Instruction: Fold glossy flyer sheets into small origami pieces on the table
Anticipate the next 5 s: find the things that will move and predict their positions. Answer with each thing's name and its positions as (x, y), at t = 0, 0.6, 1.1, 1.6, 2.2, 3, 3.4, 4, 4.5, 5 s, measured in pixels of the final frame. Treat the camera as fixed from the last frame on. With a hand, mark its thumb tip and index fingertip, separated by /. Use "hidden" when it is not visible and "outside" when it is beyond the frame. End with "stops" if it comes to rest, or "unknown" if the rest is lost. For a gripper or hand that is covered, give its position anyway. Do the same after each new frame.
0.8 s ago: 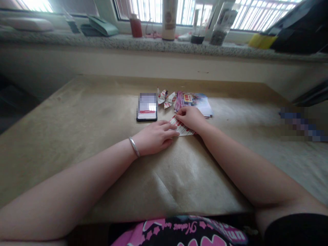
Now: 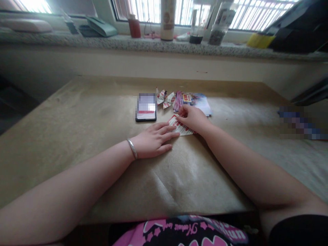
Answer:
right hand: (178, 119)/(179, 116) (186, 135)/(182, 137) (186, 138)/(179, 137) (190, 138)/(184, 138) (199, 136)/(191, 138) (209, 132)/(201, 137) (212, 132)/(207, 138) (211, 128)/(204, 133) (195, 139)/(185, 139) (192, 139)/(182, 138)

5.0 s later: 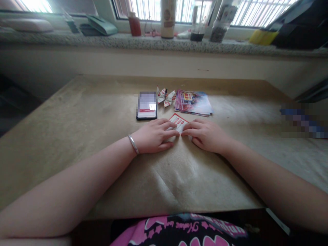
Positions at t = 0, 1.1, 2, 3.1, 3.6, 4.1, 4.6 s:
left hand: (174, 144)/(179, 135) (162, 138)/(171, 138) (153, 137)/(162, 140) (146, 137)/(151, 142) (153, 132)/(156, 133) (168, 137)/(175, 136) (156, 134)/(162, 140)
right hand: (192, 137)/(182, 136) (193, 137)/(183, 137) (195, 136)/(184, 137) (195, 136)/(184, 137) (194, 137)/(184, 138) (190, 136)/(180, 136) (201, 132)/(196, 137)

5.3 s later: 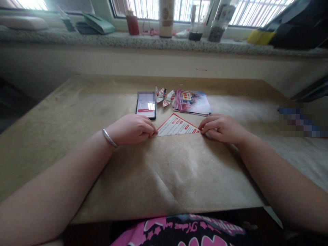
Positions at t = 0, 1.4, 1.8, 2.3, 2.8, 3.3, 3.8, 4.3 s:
glossy flyer sheet with red border: (176, 126) (178, 130) (177, 135) (177, 139) (177, 140) (177, 141) (176, 140) (177, 134)
left hand: (150, 133)/(152, 140) (166, 139)/(174, 133) (169, 141)/(175, 133) (169, 144)/(174, 131) (170, 145)/(175, 131) (170, 145)/(175, 132) (170, 148)/(174, 131) (170, 136)/(172, 126)
right hand: (208, 131)/(203, 137) (196, 125)/(194, 123) (190, 127)/(191, 124) (188, 131)/(190, 126) (185, 133)/(181, 121) (181, 143)/(179, 123) (180, 156)/(177, 125) (179, 142)/(177, 123)

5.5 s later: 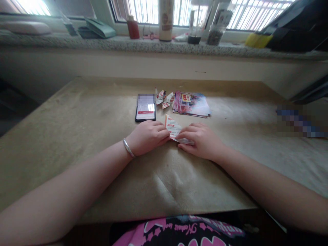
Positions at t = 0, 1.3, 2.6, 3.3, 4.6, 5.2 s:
glossy flyer sheet with red border: (174, 131) (175, 127) (182, 133) (180, 135) (180, 133) (180, 139)
left hand: (171, 138)/(165, 138) (168, 134)/(168, 130) (164, 140)/(170, 139) (171, 142)/(176, 138) (166, 145)/(172, 143) (168, 142)/(176, 137)
right hand: (180, 146)/(177, 141) (181, 137)/(186, 139) (193, 129)/(197, 121) (191, 136)/(177, 133) (197, 140)/(192, 142) (198, 139)/(199, 143)

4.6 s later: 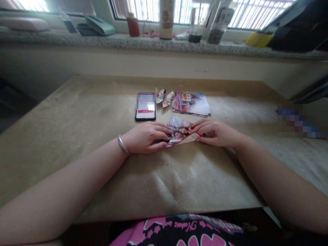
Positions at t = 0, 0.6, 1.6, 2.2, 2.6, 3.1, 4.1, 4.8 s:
glossy flyer sheet with red border: (180, 132) (180, 137) (180, 136) (181, 135) (180, 135) (179, 134) (181, 133) (172, 132)
left hand: (166, 144)/(172, 142) (168, 141)/(176, 136) (169, 138)/(175, 136) (173, 144)/(179, 136) (174, 149)/(179, 135) (168, 146)/(179, 134) (171, 150)/(181, 133) (169, 125)/(168, 126)
right hand: (197, 139)/(192, 141) (199, 138)/(199, 142) (188, 127)/(191, 132) (188, 127)/(189, 127) (185, 126)/(184, 125) (183, 129)/(182, 127) (183, 125)/(183, 120) (175, 128)/(177, 128)

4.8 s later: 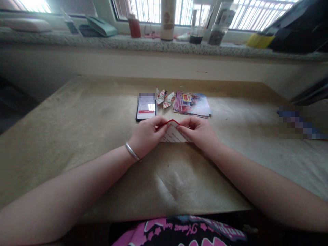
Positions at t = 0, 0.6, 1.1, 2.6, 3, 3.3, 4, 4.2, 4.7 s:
glossy flyer sheet with red border: (173, 133) (173, 134) (173, 135) (174, 136) (174, 137) (173, 136) (175, 135) (177, 133) (183, 129)
left hand: (170, 126)/(169, 127) (172, 126)/(172, 126) (173, 125)/(171, 127) (175, 127)/(172, 130) (176, 127)/(173, 129) (173, 128)/(171, 130) (173, 124)/(170, 129) (171, 128)/(171, 116) (177, 136)/(178, 129)
right hand: (176, 129)/(178, 129) (175, 129)/(179, 128) (176, 128)/(178, 129) (177, 128)/(180, 129) (175, 126)/(176, 128) (173, 121)/(175, 123) (172, 120)/(176, 120) (173, 119)/(177, 119) (176, 117)/(176, 118)

